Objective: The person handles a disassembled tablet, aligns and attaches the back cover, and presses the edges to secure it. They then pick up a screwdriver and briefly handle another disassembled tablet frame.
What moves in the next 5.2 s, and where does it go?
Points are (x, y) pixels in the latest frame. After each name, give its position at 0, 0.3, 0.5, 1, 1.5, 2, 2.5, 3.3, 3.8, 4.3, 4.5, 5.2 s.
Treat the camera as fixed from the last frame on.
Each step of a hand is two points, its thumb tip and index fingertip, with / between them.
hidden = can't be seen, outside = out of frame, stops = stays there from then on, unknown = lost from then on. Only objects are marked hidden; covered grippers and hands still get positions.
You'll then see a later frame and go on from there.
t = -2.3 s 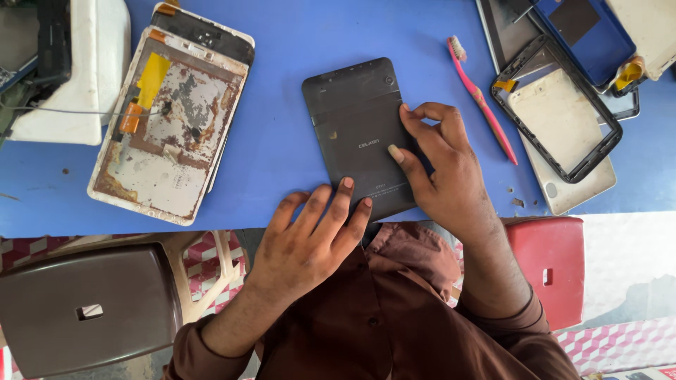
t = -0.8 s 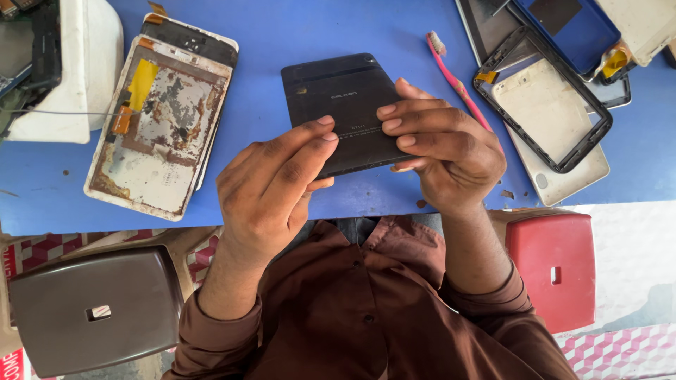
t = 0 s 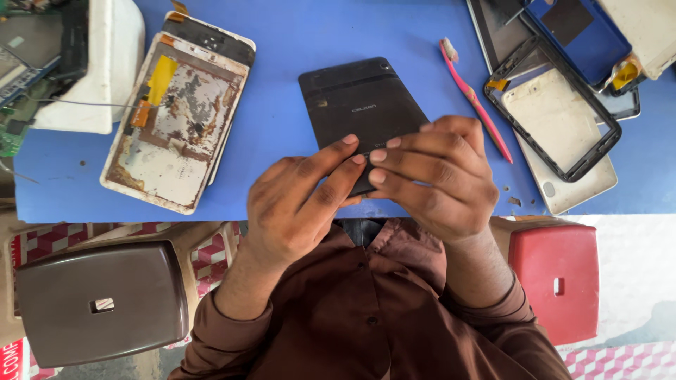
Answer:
black tablet: (365, 125) (368, 125) (367, 128) (371, 128) (378, 123) (377, 159) (379, 147) (380, 148) (382, 146) (382, 144) (380, 145) (391, 145)
left hand: (367, 192)/(356, 157) (363, 193)/(355, 160) (353, 182)/(360, 163) (362, 205)/(370, 188) (366, 222)/(354, 193) (336, 220)/(299, 131) (366, 194)/(356, 167) (363, 185)/(352, 168) (364, 185)/(352, 165) (367, 188)/(354, 170) (370, 191)/(357, 172) (388, 221)/(381, 197)
right hand: (369, 192)/(381, 176) (364, 186)/(374, 177) (370, 177)/(376, 178) (469, 173)/(459, 129) (426, 184)/(428, 142) (446, 161)/(445, 163) (438, 158)/(452, 161) (418, 185)/(435, 165) (400, 190)/(423, 164) (378, 178)/(393, 168) (373, 184)/(393, 168) (407, 182)/(417, 170)

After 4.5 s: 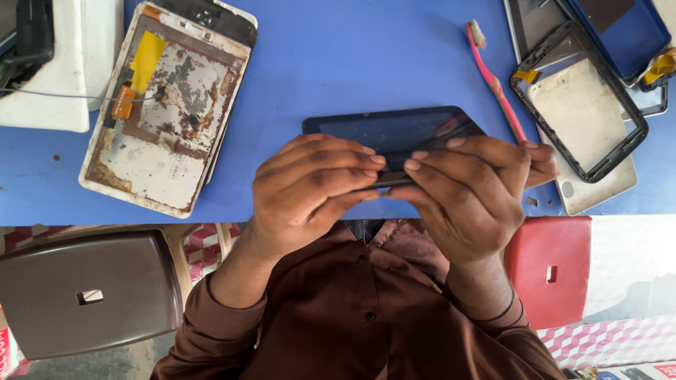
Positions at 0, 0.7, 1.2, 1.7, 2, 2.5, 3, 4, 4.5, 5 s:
black tablet: (397, 144) (411, 146) (442, 189) (428, 176) (431, 174) (428, 172) (431, 165) (438, 182) (443, 200) (410, 148)
left hand: (384, 197)/(371, 177) (404, 235)/(398, 209) (410, 260)/(407, 216) (424, 259)/(426, 219) (421, 261)/(423, 220) (425, 260)/(425, 222) (432, 256)/(430, 218) (447, 248)/(443, 204) (476, 265)/(482, 239) (435, 195)/(429, 162)
right hand: (386, 187)/(409, 170) (426, 189)/(437, 173) (473, 186)/(480, 177) (461, 259)/(476, 216) (464, 254)/(475, 221) (464, 246)/(477, 220) (468, 248)/(471, 214) (483, 223)/(484, 194) (512, 234)/(541, 175) (460, 203)/(475, 182)

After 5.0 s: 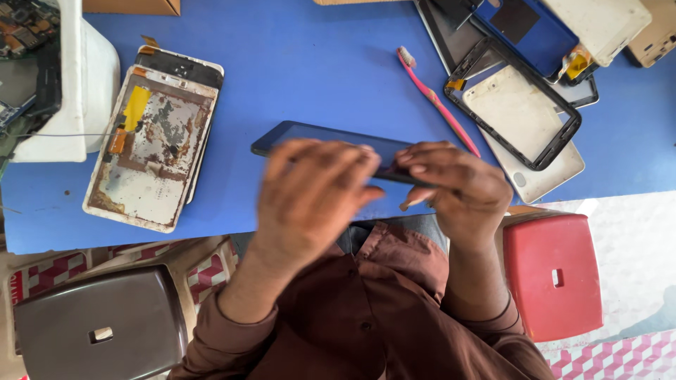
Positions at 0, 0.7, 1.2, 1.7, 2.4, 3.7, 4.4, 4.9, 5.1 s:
black tablet: (354, 151) (351, 161) (356, 155) (354, 159) (355, 156) (347, 154) (358, 170) (369, 170) (368, 166)
left hand: (380, 188)/(366, 159) (343, 205)/(332, 183) (344, 200)/(332, 184) (340, 199)/(328, 182) (333, 189)/(321, 178) (329, 192)/(311, 164) (338, 209)/(332, 186) (296, 187)/(284, 125) (304, 186)/(285, 127)
right hand: (405, 194)/(415, 175) (380, 196)/(397, 168) (370, 181)/(385, 168) (384, 188)/(411, 156) (398, 185)/(410, 166) (431, 177)/(424, 159) (419, 171)/(433, 172) (437, 174)/(440, 194) (418, 185)/(421, 191)

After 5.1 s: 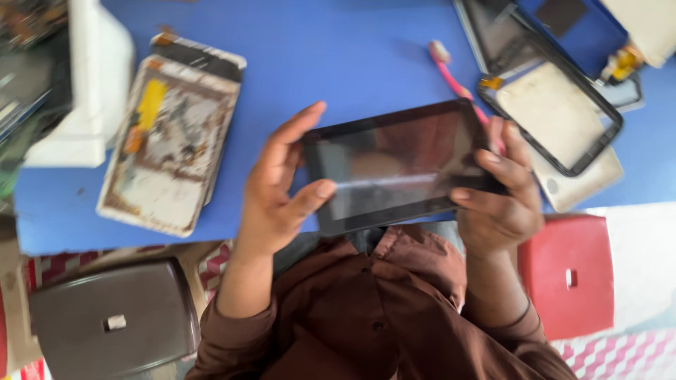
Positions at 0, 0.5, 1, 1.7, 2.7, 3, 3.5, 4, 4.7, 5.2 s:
black tablet: (401, 166) (372, 138) (458, 172) (415, 145) (208, 193) (284, 70) outside outside outside outside
green and black screwdriver: hidden outside outside hidden (305, 52) (427, 140) (442, 151) (442, 151) (441, 148) (444, 146)
left hand: (334, 186)/(316, 123) (313, 207)/(256, 172) (396, 237)/(435, 241) (395, 212)/(333, 151) (269, 243)/(158, 211) (312, 146)/(214, 80) (306, 28)/outside outside outside outside
right hand: (452, 187)/(454, 194) (428, 191)/(467, 107) (489, 184)/(496, 121) (439, 164)/(452, 101) (339, 76)/(318, 56) (425, 132)/(430, 116) (444, 144)/(453, 130) (444, 146)/(452, 131) (450, 143)/(454, 125) (455, 141)/(457, 123)

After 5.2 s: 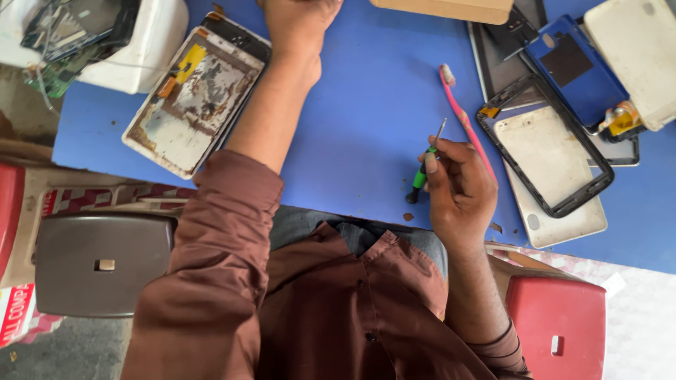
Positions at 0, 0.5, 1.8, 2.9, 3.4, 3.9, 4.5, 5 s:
black tablet: outside outside (300, 1) stops
rusty white tablet frame with yellow tape: (194, 102) (194, 102) (194, 102) (180, 158) (351, 121) (372, 139) (330, 146) (341, 136)
green and black screwdriver: (425, 166) (425, 169) (442, 146) (439, 133) (433, 136) stops
left hand: outside (342, 2)/outside (213, 180)/(155, 144) (132, 212)/(140, 184) (303, 181)/(312, 156) (345, 193)/(319, 143) (308, 157)/(313, 141) (316, 157)/(316, 134)
right hand: (431, 160)/(435, 144) (431, 162)/(433, 145) (432, 140)/(439, 124) (432, 146)/(433, 129) (388, 194)/(399, 140) (385, 180)/(398, 135) (411, 171)/(444, 128) (564, 201)/(559, 204)

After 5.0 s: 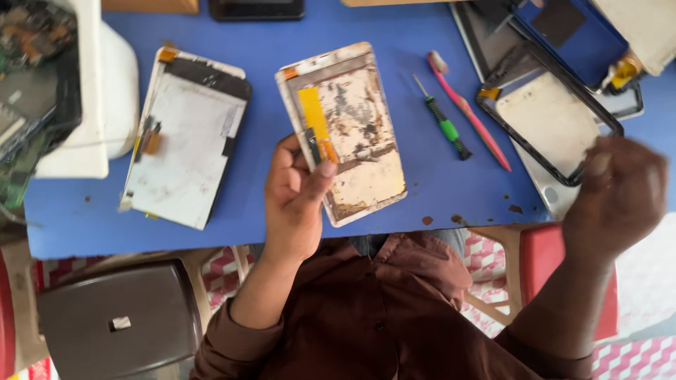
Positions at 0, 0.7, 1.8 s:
left hand: (326, 166)/(319, 140) (350, 163)/(315, 131) (339, 144)/(311, 124)
right hand: (597, 157)/(590, 160) (359, 217)/(381, 138) (357, 212)/(373, 145)

